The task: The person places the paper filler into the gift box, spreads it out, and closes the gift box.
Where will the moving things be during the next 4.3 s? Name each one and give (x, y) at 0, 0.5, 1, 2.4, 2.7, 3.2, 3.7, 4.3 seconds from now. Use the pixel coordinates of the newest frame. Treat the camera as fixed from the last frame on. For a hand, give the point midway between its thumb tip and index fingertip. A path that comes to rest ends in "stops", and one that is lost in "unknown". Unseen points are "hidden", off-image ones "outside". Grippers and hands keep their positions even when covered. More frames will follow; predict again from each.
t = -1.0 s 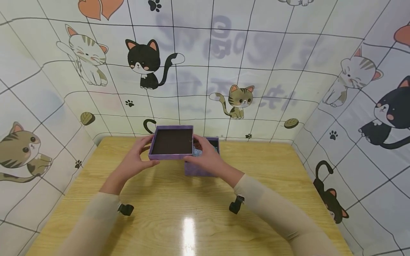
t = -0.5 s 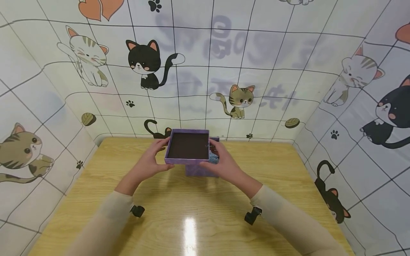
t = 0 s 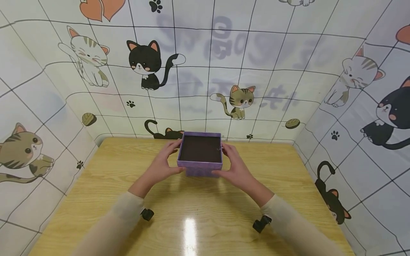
left hand: (187, 155) (190, 156) (188, 152) (188, 144) (187, 143) (188, 146) (191, 152) (192, 147)
right hand: (218, 157) (225, 154) (226, 155) (226, 145) (227, 143) (224, 147) (222, 152) (220, 147)

